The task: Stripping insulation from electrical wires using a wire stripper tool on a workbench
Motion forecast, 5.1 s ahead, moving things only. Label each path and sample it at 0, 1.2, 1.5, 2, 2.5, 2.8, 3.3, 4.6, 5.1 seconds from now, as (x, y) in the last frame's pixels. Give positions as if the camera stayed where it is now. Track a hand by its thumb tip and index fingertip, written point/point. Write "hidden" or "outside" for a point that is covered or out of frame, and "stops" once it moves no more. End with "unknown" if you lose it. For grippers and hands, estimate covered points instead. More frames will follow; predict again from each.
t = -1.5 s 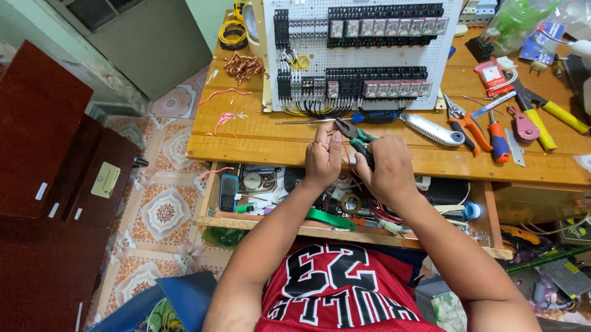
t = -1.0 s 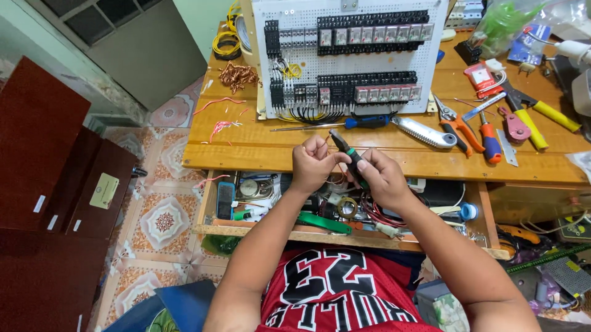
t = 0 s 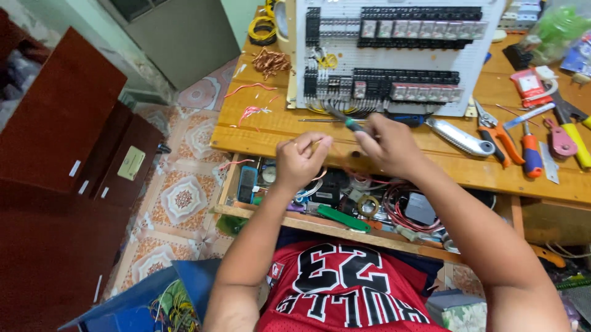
green and black handled cutting pliers: (351, 124) (349, 130) (379, 135) (417, 123) (417, 123) (417, 123) (384, 133) (393, 123) (391, 124)
length of red insulated wire: (320, 175) (310, 171) (373, 163) (371, 164) (376, 157) (373, 162) (336, 176) (341, 181) (341, 183)
left hand: (330, 141)/(327, 139) (305, 157)/(306, 155) (382, 145)/(386, 139) (389, 140)/(390, 139) (384, 133)/(383, 139) (385, 138)/(381, 151) (346, 106)/(352, 108) (356, 118)/(361, 113) (353, 113)/(354, 114)
right hand: (357, 137)/(369, 137) (352, 147)/(366, 137) (375, 152)/(390, 144) (386, 150)/(374, 147) (391, 144)/(389, 141) (386, 143)/(388, 135) (386, 146)/(398, 136) (390, 143)/(400, 142) (385, 144)/(398, 139)

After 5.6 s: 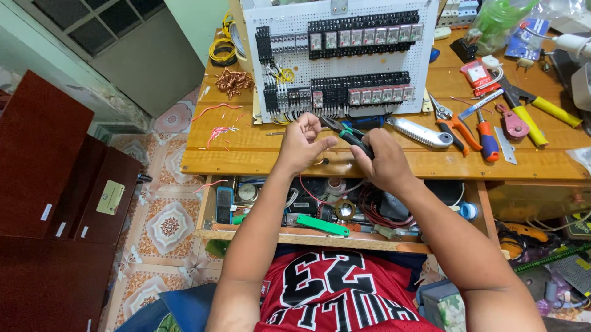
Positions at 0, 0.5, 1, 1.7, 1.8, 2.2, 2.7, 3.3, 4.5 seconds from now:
green and black handled cutting pliers: (347, 134) (344, 137) (350, 123) (228, 148) (227, 147) (234, 127) (294, 155) (328, 157) (388, 187)
length of red insulated wire: (308, 191) (317, 191) (313, 191) (234, 205) (235, 206) (252, 209) (313, 205) (315, 192) (329, 133)
left hand: (338, 142)/(321, 133) (342, 129)/(316, 145) (327, 129)/(327, 130) (201, 204)/(205, 198) (197, 207)/(201, 203) (210, 197)/(225, 193) (298, 187)/(311, 190) (302, 174)/(304, 170) (263, 90)/(262, 90)
right hand: (353, 149)/(365, 143) (354, 147)/(355, 158) (361, 137)/(363, 144) (240, 158)/(250, 146) (242, 158)/(250, 147) (257, 144)/(267, 148) (310, 179)/(303, 165) (319, 171)/(340, 174) (382, 194)/(399, 199)

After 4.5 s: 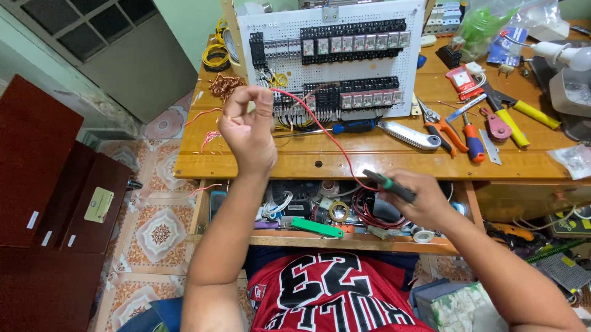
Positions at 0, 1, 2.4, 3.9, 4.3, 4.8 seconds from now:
green and black handled cutting pliers: (388, 184) (364, 124) (352, 138) (352, 147) (348, 149) (343, 150)
length of red insulated wire: (328, 135) (325, 129) (316, 146) (272, 159) (273, 173) (271, 168)
left hand: (263, 92)/(262, 92) (297, 116)/(297, 115) (310, 128)/(310, 128) (321, 137)/(323, 138) (320, 136)/(323, 137) (341, 145)/(322, 155)
right hand: (379, 193)/(395, 199) (367, 131)/(366, 156) (350, 148)/(360, 162) (351, 158)/(368, 161) (350, 157)/(357, 173) (345, 155)/(349, 177)

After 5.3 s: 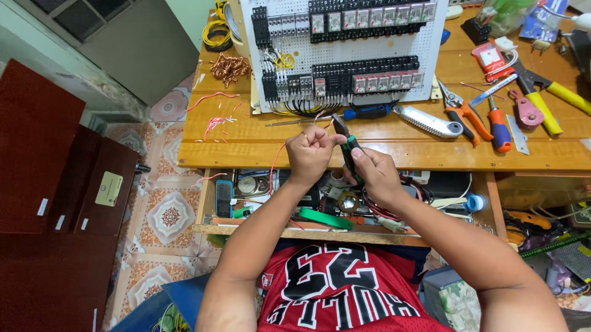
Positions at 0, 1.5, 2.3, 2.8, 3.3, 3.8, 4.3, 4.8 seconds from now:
green and black handled cutting pliers: (348, 142) (247, 136) (369, 120) (370, 127) (372, 131) (373, 132) (373, 125) (375, 126)
length of red insulated wire: (274, 161) (199, 211) (313, 174) (345, 147) (357, 144) (358, 147) (293, 179) (285, 173)
left hand: (348, 136)/(329, 149) (173, 227)/(162, 216) (303, 144)/(313, 137) (341, 120)/(341, 114) (344, 120)/(343, 117) (345, 122)/(343, 123) (356, 126)/(332, 148) (347, 118)/(337, 126)
right hand: (352, 146)/(354, 175) (248, 151)/(262, 140) (368, 136)/(380, 147) (376, 143)/(386, 151) (376, 148)/(395, 154) (376, 149)/(395, 155) (379, 141)/(378, 157) (381, 140)/(392, 152)

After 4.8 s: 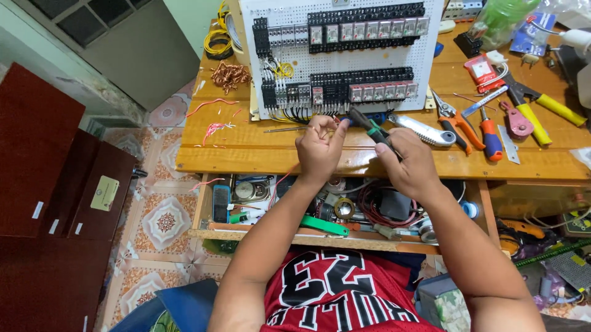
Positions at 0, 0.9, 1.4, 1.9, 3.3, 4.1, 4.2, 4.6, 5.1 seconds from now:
green and black handled cutting pliers: (373, 130) (363, 133) (356, 134) (355, 138) (374, 124) (372, 132) (374, 131) (373, 131) (373, 125)
length of red insulated wire: (284, 175) (277, 157) (273, 156) (276, 151) (329, 122) (328, 130) (331, 130) (345, 155) (347, 162)
left hand: (345, 122)/(336, 130) (353, 133)/(340, 137) (350, 131)/(337, 136) (350, 132)/(336, 140) (279, 110)/(281, 86) (322, 140)/(339, 109) (334, 137)/(340, 123) (351, 124)/(358, 121) (356, 133)/(364, 135)
right hand: (379, 144)/(390, 156) (372, 146)/(379, 157) (363, 143)/(367, 164) (362, 140)/(363, 171) (377, 139)/(388, 147) (375, 149)/(383, 160) (378, 146)/(385, 158) (376, 145)/(383, 157) (379, 139)/(381, 153)

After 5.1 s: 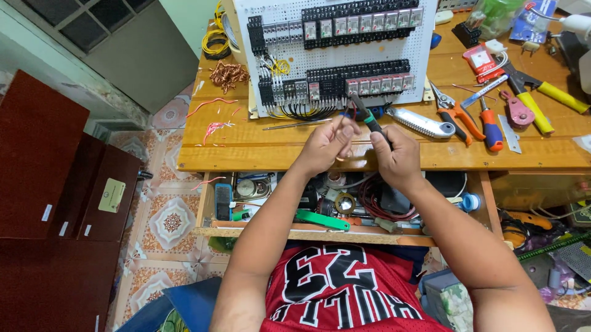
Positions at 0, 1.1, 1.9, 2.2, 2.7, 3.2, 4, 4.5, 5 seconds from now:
green and black handled cutting pliers: (368, 119) (371, 122) (366, 115) (434, 57) (294, 114) (240, 133) (370, 135) stops
length of red insulated wire: (344, 157) (355, 133) (310, 156) (323, 163) (305, 151) (254, 172) (335, 151) (314, 185) (345, 185)
left hand: (351, 128)/(360, 130) (341, 120)/(346, 116) (366, 138)/(363, 127) (394, 179)/(398, 154) (279, 165)/(292, 154) (249, 213)/(256, 202) (334, 172)/(333, 148) (331, 134)/(341, 114) (332, 136)/(335, 117)
right hand: (375, 133)/(378, 147) (374, 140)/(388, 145) (378, 127)/(375, 156) (442, 65)/(432, 98) (307, 123)/(318, 138) (244, 141)/(264, 146) (375, 148)/(394, 147) (358, 128)/(359, 104) (347, 131)/(346, 127)

